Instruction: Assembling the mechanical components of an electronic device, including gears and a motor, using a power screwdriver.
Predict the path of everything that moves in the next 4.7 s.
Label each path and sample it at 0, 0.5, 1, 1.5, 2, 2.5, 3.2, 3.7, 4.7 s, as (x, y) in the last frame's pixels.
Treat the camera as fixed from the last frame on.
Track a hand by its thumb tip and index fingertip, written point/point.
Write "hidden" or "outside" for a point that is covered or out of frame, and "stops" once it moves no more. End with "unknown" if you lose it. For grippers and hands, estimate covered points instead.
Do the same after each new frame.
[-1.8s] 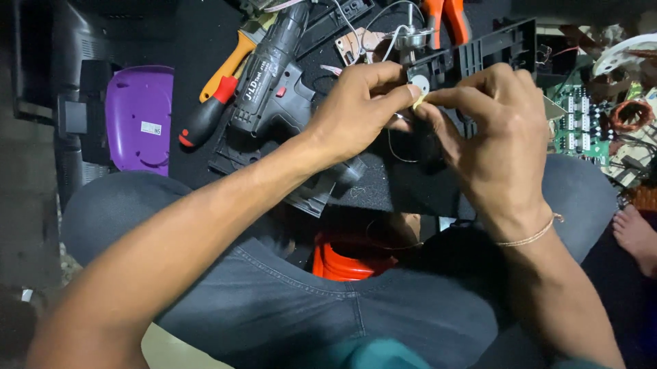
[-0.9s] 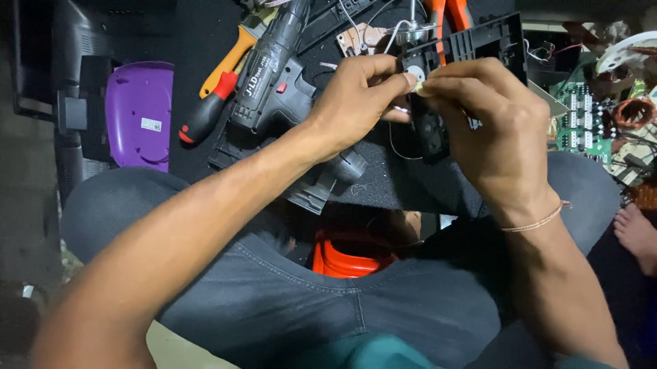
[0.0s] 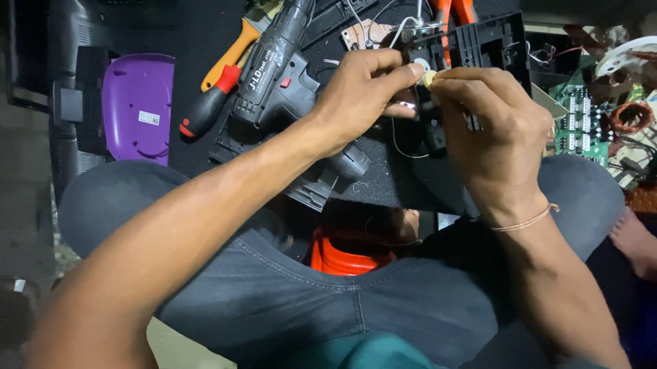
black plastic drive chassis: (470, 76) (469, 75) (486, 84) (497, 117) (492, 114) (504, 126) (492, 113) (497, 108) (494, 101)
small yellow pulley gear: (429, 78) (425, 87) (421, 71) (411, 78) (422, 50) (430, 61) (420, 56) (425, 55) (420, 52)
left hand: (422, 68)/(416, 91) (421, 72)/(413, 90) (417, 47)/(412, 72) (416, 51)/(425, 72) (419, 46)/(436, 56) (436, 59)/(427, 79) (441, 64)/(440, 58) (424, 68)/(444, 61) (431, 62)/outside
right hand: (437, 85)/(439, 88) (449, 84)/(432, 84) (524, 44)/(551, 20) (566, 74)/(580, 55) (564, 91)/(589, 76) (601, 98)/(595, 78) (605, 75)/(590, 62) (620, 65)/(594, 56) (603, 52)/(590, 45)

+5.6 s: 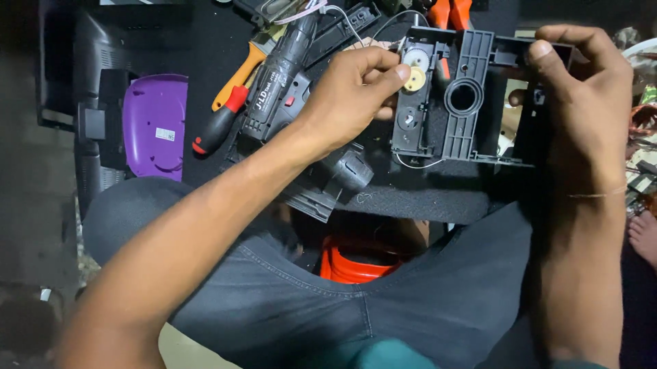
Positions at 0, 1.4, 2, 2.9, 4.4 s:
black plastic drive chassis: (480, 98) (558, 92) (547, 108) (496, 138) (495, 138)
small yellow pulley gear: (414, 79) (507, 63) (490, 82) (424, 131) (423, 135)
left hand: (407, 71)/(413, 78) (445, 144)/(427, 141) (423, 117)/(418, 127) (421, 114)/(411, 118) (427, 114)/(415, 117)
right hand: (531, 48)/(540, 36) (641, 57)/(631, 38) (623, 67)/(618, 61) (543, 76)/(540, 70) (537, 79)/(537, 74)

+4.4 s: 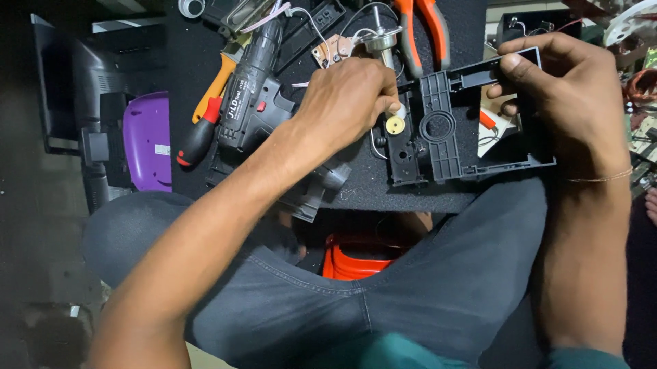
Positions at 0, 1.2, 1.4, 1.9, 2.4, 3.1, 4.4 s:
black plastic drive chassis: (467, 121) (470, 121) (470, 120) (471, 120) (471, 120) (450, 129) (445, 134)
right hand: (500, 56)/(500, 51) (501, 55)/(499, 53) (500, 58)/(500, 53) (501, 56)/(500, 53) (500, 57)/(500, 52) (494, 77)/(493, 74) (480, 71)/(478, 52)

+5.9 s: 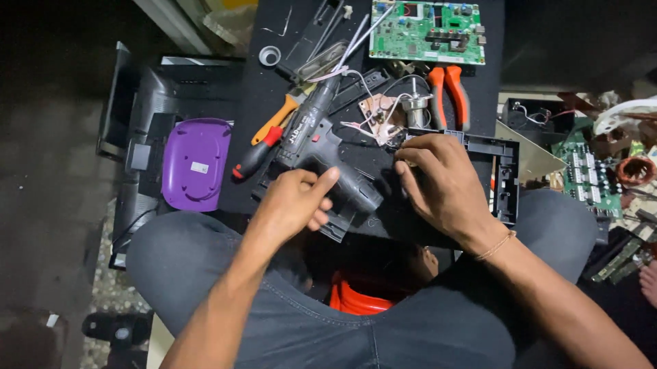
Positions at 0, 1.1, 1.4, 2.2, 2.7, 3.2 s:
black cordless power screwdriver: (312, 144) (276, 176) (244, 226) (287, 249) (293, 204) (291, 181)
left hand: (340, 173)/(321, 187) (299, 209)/(299, 205) (266, 274)/(266, 260) (302, 322)/(303, 282) (293, 222)/(326, 247) (309, 196)/(308, 191)
right hand: (399, 165)/(396, 157) (433, 142)/(430, 144) (441, 135)/(437, 138) (398, 180)/(393, 146) (414, 144)/(402, 134) (417, 132)/(401, 120)

